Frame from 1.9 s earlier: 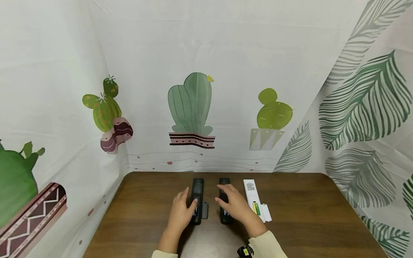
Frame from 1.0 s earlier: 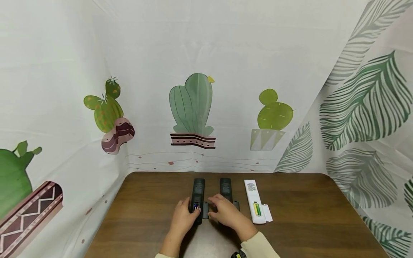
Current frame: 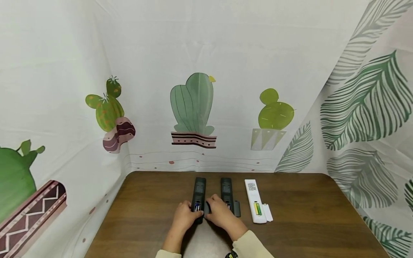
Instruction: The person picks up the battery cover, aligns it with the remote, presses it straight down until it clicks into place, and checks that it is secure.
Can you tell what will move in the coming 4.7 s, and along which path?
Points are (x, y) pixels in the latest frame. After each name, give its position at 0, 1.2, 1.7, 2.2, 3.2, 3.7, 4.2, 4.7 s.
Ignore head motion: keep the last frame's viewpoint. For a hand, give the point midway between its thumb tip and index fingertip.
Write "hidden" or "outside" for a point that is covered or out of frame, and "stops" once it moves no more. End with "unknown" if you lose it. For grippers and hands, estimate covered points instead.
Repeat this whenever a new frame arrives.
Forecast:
black remote control: (199, 200) (199, 192) (204, 189) (207, 188) stops
black battery cover: (207, 208) (208, 201) (213, 198) (209, 198) stops
left hand: (198, 212) (197, 200) (202, 200) (205, 201) stops
right hand: (207, 209) (209, 201) (215, 196) (212, 194) (211, 195) (211, 195) (212, 194) (216, 189)

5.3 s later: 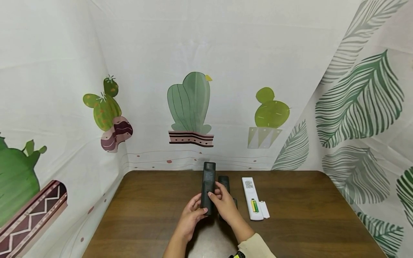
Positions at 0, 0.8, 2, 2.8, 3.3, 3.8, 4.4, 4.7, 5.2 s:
black remote control: (208, 188) (209, 189) (208, 190) (203, 191) (201, 191) (199, 192) (198, 193) stops
black battery cover: (207, 200) (208, 200) (206, 202) (202, 201) (200, 202) (199, 202) (196, 203) stops
left hand: (206, 202) (207, 202) (206, 204) (201, 203) (198, 203) (197, 205) stops
right hand: (213, 188) (214, 188) (213, 191) (209, 196) (206, 199) (205, 201) (202, 204) stops

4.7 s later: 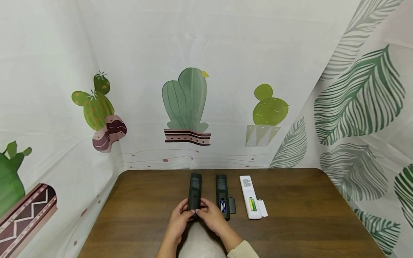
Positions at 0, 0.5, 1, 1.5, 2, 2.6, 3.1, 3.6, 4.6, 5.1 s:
left hand: (193, 206) (192, 206) (190, 207) (190, 208) (189, 208) (190, 205) (193, 204) (197, 204) (207, 205) (210, 208)
right hand: (199, 205) (199, 205) (198, 206) (198, 206) (197, 207) (198, 206) (200, 204) (207, 199) (225, 195) (230, 197)

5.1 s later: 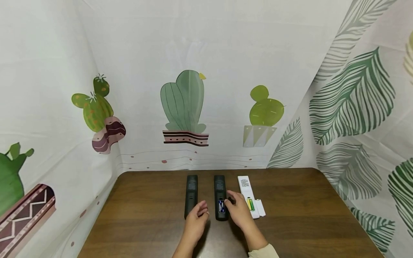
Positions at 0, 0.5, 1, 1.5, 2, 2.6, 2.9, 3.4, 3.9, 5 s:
left hand: (209, 208) (213, 210) (216, 211) (217, 211) (217, 210) (217, 210) (218, 208) stops
right hand: (228, 197) (229, 199) (229, 200) (231, 201) (228, 203) (228, 205) (229, 204) (228, 204) (228, 204) (232, 195)

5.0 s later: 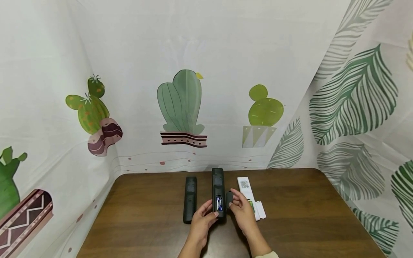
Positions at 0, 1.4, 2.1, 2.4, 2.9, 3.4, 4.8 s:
black battery cover: (229, 199) (222, 203) (219, 204) (220, 205) (219, 205) (220, 205) (223, 207)
right hand: (232, 197) (225, 199) (223, 201) (223, 201) (223, 201) (223, 201) (228, 196)

